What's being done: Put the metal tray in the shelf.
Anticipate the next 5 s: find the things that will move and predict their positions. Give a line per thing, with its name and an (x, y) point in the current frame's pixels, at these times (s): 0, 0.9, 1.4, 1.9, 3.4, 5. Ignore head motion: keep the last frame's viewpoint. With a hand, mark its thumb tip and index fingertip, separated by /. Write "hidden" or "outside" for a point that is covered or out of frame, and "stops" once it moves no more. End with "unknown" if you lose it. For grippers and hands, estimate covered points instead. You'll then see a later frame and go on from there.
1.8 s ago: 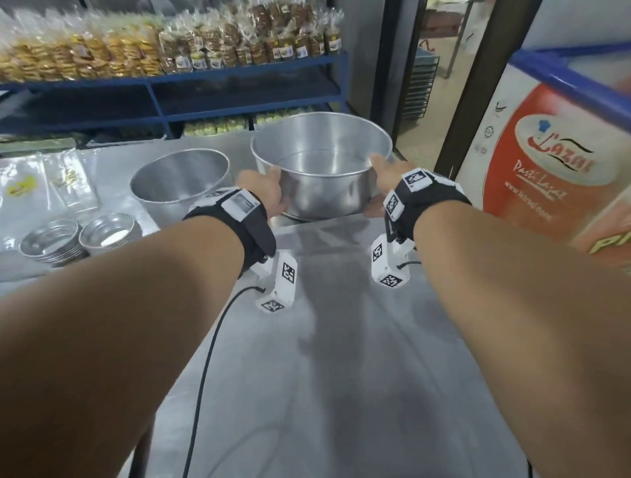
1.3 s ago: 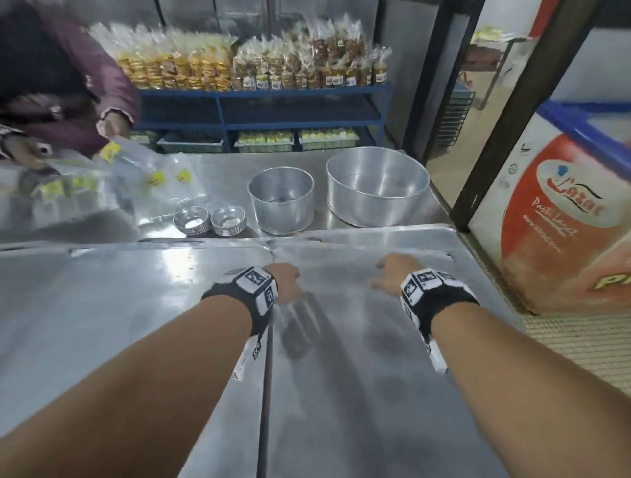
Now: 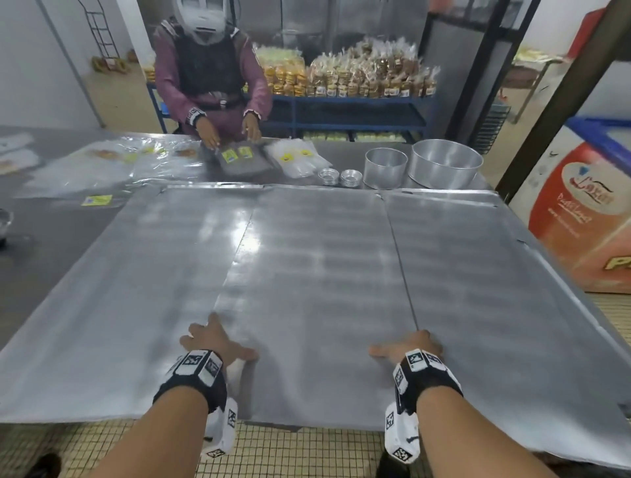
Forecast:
flat metal baking tray: (317, 286) (368, 308) (418, 318) (431, 307) (419, 319) (407, 382)
left hand: (256, 354)/(213, 327) (300, 367)/(272, 377) (379, 394)/(357, 394) (397, 361)/(367, 354) (374, 336)/(356, 336) (347, 355)/(323, 359)
right hand: (367, 357)/(410, 349) (475, 393)/(519, 386) (590, 461)/(630, 433) (593, 423)/(618, 411) (567, 383)/(589, 394) outside

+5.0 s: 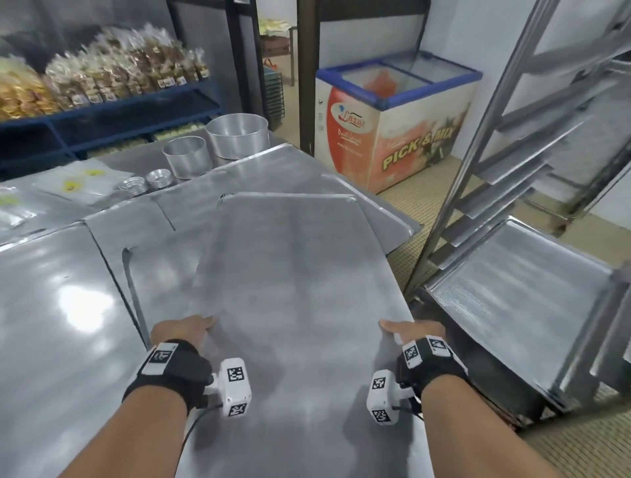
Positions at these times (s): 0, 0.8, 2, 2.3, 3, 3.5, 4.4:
flat metal baking tray: (296, 315) (296, 401) (472, 396) (491, 377) (520, 313) (534, 286) (538, 274)
left hand: (217, 318)/(200, 336) (214, 353)/(205, 346) (374, 332)/(360, 328) (384, 320)/(376, 321) (427, 284)/(419, 280) (452, 256)/(429, 252) (456, 280)/(443, 255)
right hand: (381, 323)/(401, 332) outside outside outside (597, 420)/(623, 444) (612, 367)/(626, 384) (574, 363)/(621, 376)

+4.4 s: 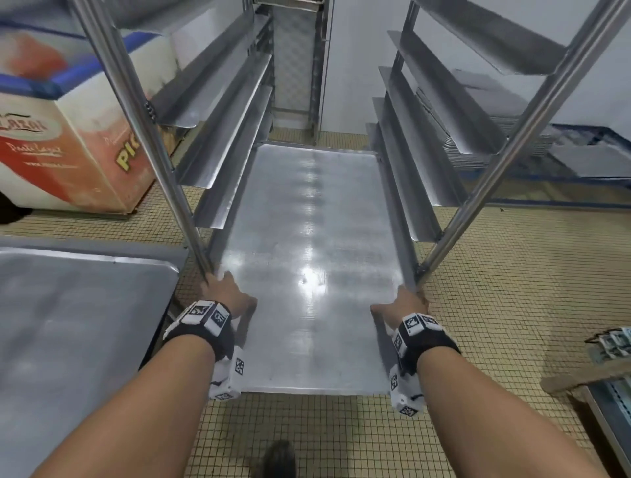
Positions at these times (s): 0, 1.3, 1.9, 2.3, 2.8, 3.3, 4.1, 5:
flat metal baking tray: (314, 248) (314, 217) (315, 180) (316, 177) (312, 194) stops
flat metal baking tray: (69, 335) (69, 335) (69, 335) (69, 335) (69, 335) (69, 335) (55, 379) (7, 411)
left hand: (253, 301)/(225, 278) (263, 327)/(271, 279) (269, 267)/(279, 233) (263, 257)/(279, 229) (233, 326)/(231, 312) outside outside outside
right hand: (375, 309)/(402, 291) (371, 329)/(356, 288) (363, 274)/(353, 239) (366, 270)/(355, 235) (351, 293)/(344, 279) (157, 434)/(155, 417) outside outside

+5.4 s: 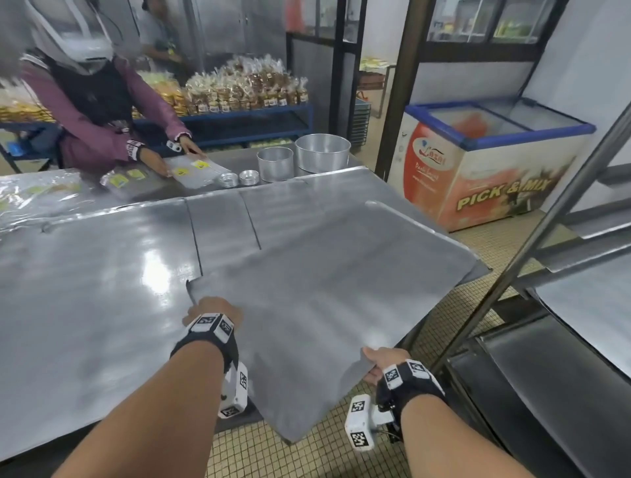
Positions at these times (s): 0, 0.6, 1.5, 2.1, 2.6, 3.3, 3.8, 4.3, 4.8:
flat metal baking tray: (330, 296) (350, 327) (313, 322) (247, 369) (173, 398) (86, 393) (75, 333) (119, 302) (114, 303)
left hand: (231, 309)/(220, 314) (271, 298)/(255, 289) (230, 332)/(194, 341) (141, 442)/(90, 473) outside outside outside outside outside
right hand: (360, 351)/(367, 355) (417, 374)/(425, 395) (392, 364)/(402, 368) (336, 363)/(351, 365) (266, 391)/(282, 391) (171, 374)/(197, 363) unknown

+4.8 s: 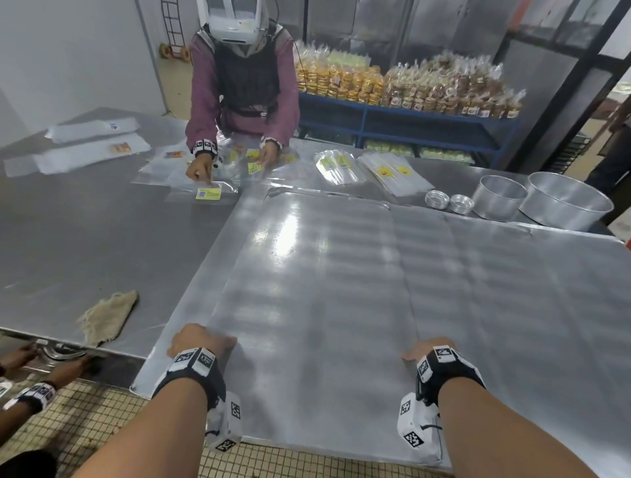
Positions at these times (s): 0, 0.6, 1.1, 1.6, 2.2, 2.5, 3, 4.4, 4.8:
flat metal baking tray: (323, 301) (328, 299) (319, 291) (303, 293) (372, 340) outside outside outside outside
left hand: (238, 342)/(218, 347) (234, 326)/(221, 335) (248, 293)/(236, 303) (241, 283)/(231, 290) (300, 290)/(290, 288) (382, 355)/(364, 348) outside outside outside
right hand: (404, 349)/(415, 352) (402, 330)/(407, 320) (374, 314)/(395, 329) (371, 311)/(396, 327) (458, 409)/(490, 444) outside unknown

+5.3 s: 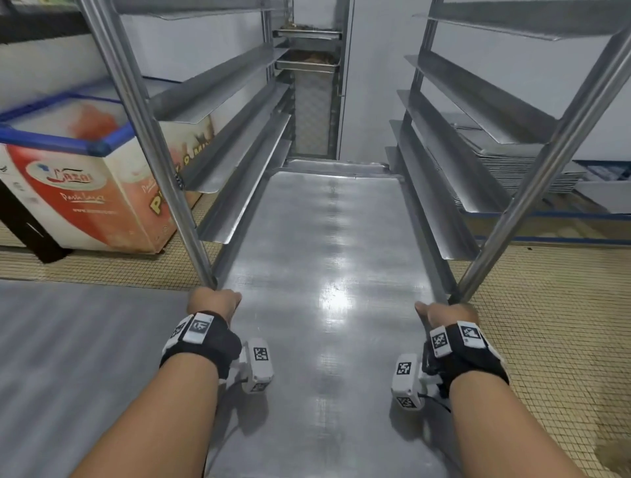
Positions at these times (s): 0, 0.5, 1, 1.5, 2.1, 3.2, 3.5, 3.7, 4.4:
flat metal baking tray: (333, 301) (330, 289) (314, 311) (321, 312) (332, 236) (341, 201) (339, 205) (335, 210) (335, 210)
left hand: (237, 297)/(219, 298) (247, 280)/(224, 283) (284, 468)/(276, 380) (258, 457)/(284, 373) (277, 341)/(296, 288) (290, 283)/(305, 244) (297, 295)/(293, 257) (280, 317)/(273, 282) outside
right hand: (421, 306)/(443, 310) (421, 299)/(433, 298) (384, 400)/(397, 387) (397, 457)/(381, 379) (380, 340)/(371, 299) (376, 289)/(370, 257) (374, 296)/(373, 271) (362, 314)/(364, 280) outside

